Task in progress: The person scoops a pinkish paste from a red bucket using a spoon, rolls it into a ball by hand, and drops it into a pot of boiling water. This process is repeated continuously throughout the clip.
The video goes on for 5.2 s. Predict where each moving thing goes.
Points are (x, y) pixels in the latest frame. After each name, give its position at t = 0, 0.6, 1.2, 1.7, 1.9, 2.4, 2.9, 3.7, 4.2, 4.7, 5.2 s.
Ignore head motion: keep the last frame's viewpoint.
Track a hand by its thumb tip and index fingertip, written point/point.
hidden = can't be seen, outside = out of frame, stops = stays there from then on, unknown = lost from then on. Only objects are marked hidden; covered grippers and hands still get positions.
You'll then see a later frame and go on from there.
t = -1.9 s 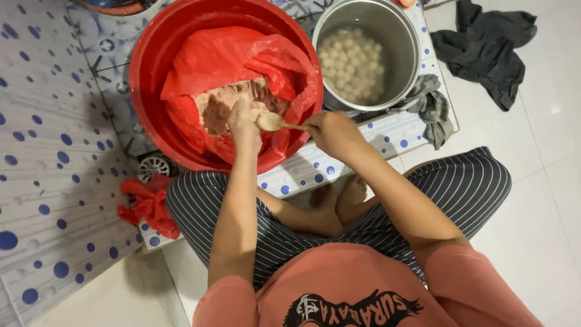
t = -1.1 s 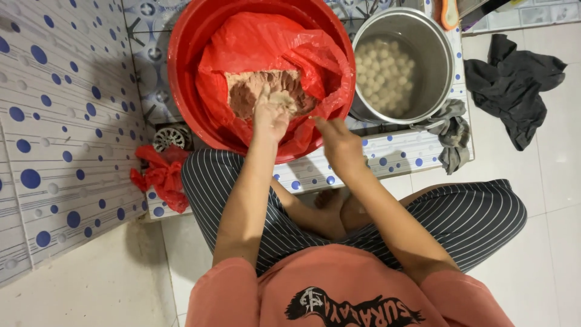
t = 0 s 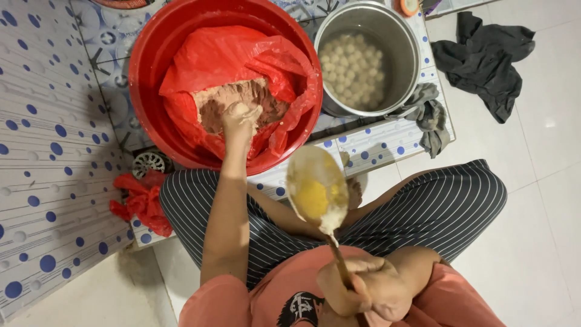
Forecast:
gold metal spoon: (332, 238) (407, 150) (366, 98) (346, 73) (313, 66) (280, 85) (268, 92) (279, 103) (352, 68) (372, 66) (385, 83)
pinkish paste ball: hidden hidden hidden (237, 105) (238, 105) (239, 105) (243, 105) (260, 92) hidden hidden hidden
left hand: (261, 111)/(256, 107) (248, 98)/(245, 99) (226, 91)/(222, 93) (263, 100)/(248, 109) (250, 100)/(247, 108) (273, 106)/(258, 111) (268, 109)/(254, 101) (251, 105)/(246, 104) (247, 103)/(241, 109) (236, 107)/(229, 101) (239, 117)/(232, 98)
right hand: (393, 278)/(369, 299) (367, 215)/(366, 227) (323, 288)/(295, 289) (349, 98)/(341, 109) (331, 88)/(325, 95) (304, 103)/(298, 99) (294, 110)/(290, 102) (306, 114)/(299, 113) (361, 83)/(360, 77) (390, 77)/(387, 71) (412, 98)/(404, 89)

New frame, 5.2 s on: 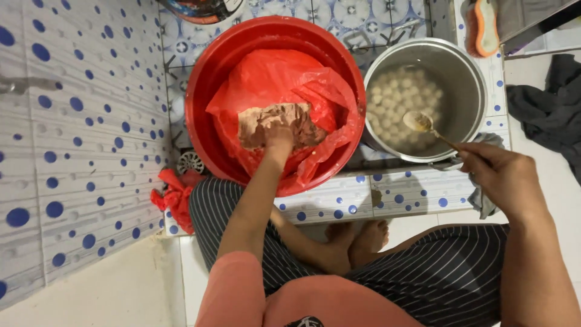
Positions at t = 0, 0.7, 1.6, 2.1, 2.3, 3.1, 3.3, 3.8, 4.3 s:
gold metal spoon: (438, 135) (432, 135) (439, 129) (429, 106) (419, 101) (393, 104) (384, 105) (358, 110) (345, 107)
left hand: (284, 133)/(281, 115) (281, 147)/(276, 132) (263, 120)/(269, 113) (268, 115)/(273, 112) (287, 122)/(283, 119) (304, 129)/(295, 121) (304, 127)/(293, 126) (303, 118)/(294, 117) (307, 115)/(300, 108)
right hand: (465, 158)/(458, 146) (463, 158)/(458, 146) (463, 154)/(461, 143) (451, 133)/(446, 123) (442, 126)/(439, 117) (418, 126)/(413, 115) (407, 127)/(403, 116) (383, 128)/(375, 122) (371, 123)/(364, 117)

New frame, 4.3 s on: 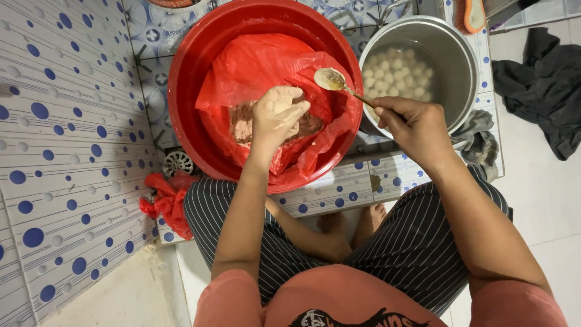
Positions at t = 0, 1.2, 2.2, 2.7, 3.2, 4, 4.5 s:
gold metal spoon: (350, 92) (310, 107) (404, 96) (406, 95) (445, 146) (391, 155) (358, 69)
left hand: (308, 102)/(299, 96) (307, 105)/(300, 104) (270, 137)/(264, 119) (271, 140)/(268, 134) (236, 114)/(269, 128) (244, 103)/(247, 123) (304, 124)/(297, 101)
right hand: (380, 108)/(372, 102) (339, 126)/(328, 119) (417, 110)/(412, 106) (419, 106)/(416, 104) (450, 178)/(441, 168) (416, 182)/(408, 172) (379, 88)/(373, 83)

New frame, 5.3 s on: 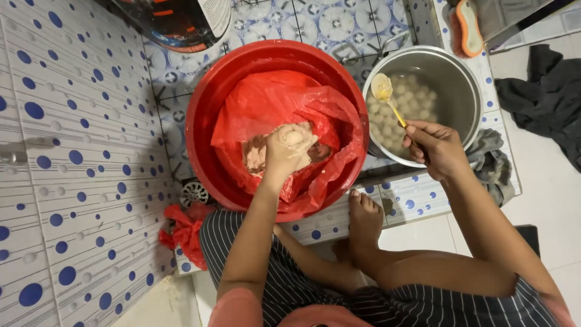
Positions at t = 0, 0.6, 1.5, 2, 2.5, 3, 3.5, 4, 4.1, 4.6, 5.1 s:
gold metal spoon: (392, 106) (387, 111) (375, 113) (339, 131) (322, 142) (393, 124) (411, 121) (410, 110) (414, 109) (422, 108) (431, 117)
pinkish paste ball: (293, 137) (292, 137) (291, 138) (299, 139) (300, 138) (378, 111) hidden hidden hidden hidden hidden
left hand: (317, 137)/(306, 136) (315, 134)/(306, 132) (318, 139)/(304, 143) (326, 145)/(317, 139) (317, 142)/(310, 137) (300, 150)/(295, 143) (280, 156)/(278, 157) (293, 161)/(279, 148) (300, 160)/(293, 160) (295, 141)/(291, 135) (289, 137)/(296, 141)
right hand: (410, 128)/(405, 120) (405, 131)/(400, 125) (396, 135)/(391, 127) (370, 151)/(360, 146) (346, 158)/(341, 155) (407, 142)/(403, 135) (419, 130)/(416, 124) (426, 123)/(421, 124) (430, 120)/(427, 124) (443, 123)/(440, 122) (447, 131)/(441, 128)

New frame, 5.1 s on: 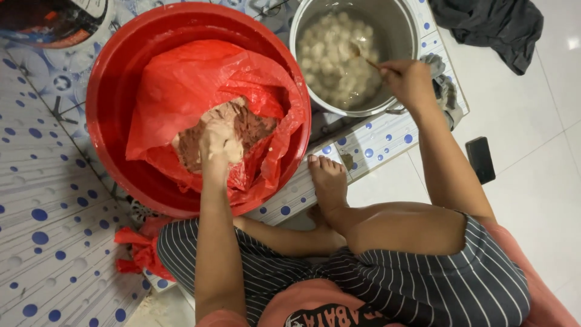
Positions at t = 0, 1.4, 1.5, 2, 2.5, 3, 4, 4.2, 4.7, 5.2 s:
gold metal spoon: (366, 59) (345, 61) (344, 61) (336, 61) (278, 106) (247, 132) (347, 57) (303, 97) (274, 142) (285, 131)
left hand: (216, 125)/(227, 126) (241, 131)/(237, 134) (238, 129)/(238, 134) (251, 134)/(237, 131) (251, 130)/(238, 124) (246, 126)/(241, 128) (243, 127)/(232, 137) (235, 124)/(216, 120) (267, 127)/(257, 124) (242, 122)/(229, 132)
right hand: (385, 72)/(379, 69) (364, 77)/(360, 73) (364, 77)/(359, 73) (357, 79)/(353, 74) (307, 119)/(299, 113) (285, 141)/(272, 138) (362, 74)/(355, 71) (330, 106)/(327, 111) (297, 146)/(288, 145) (307, 137)/(300, 132)

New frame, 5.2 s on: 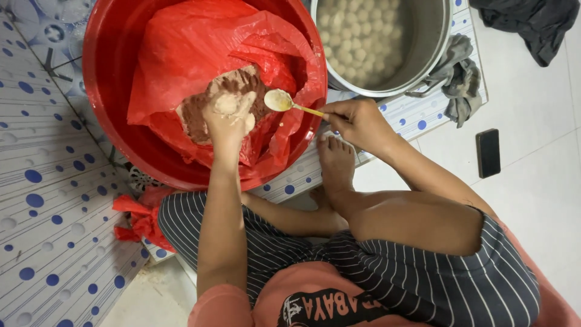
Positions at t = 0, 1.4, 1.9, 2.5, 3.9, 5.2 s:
gold metal spoon: (299, 107) (307, 89) (308, 87) (306, 85) (266, 116) (284, 119)
pinkish paste ball: (227, 104) (227, 109) (230, 107) (229, 108) (247, 109) hidden
left hand: (252, 93)/(237, 103) (258, 100)/(246, 114) (254, 97)/(246, 93) (252, 96)/(244, 92) (255, 107)/(251, 102) (278, 103)/(274, 98)
right hand: (323, 115)/(315, 109) (336, 101)/(329, 98) (336, 99)/(329, 96) (334, 94)/(327, 89) (297, 124)/(291, 124) (307, 125)/(298, 122)

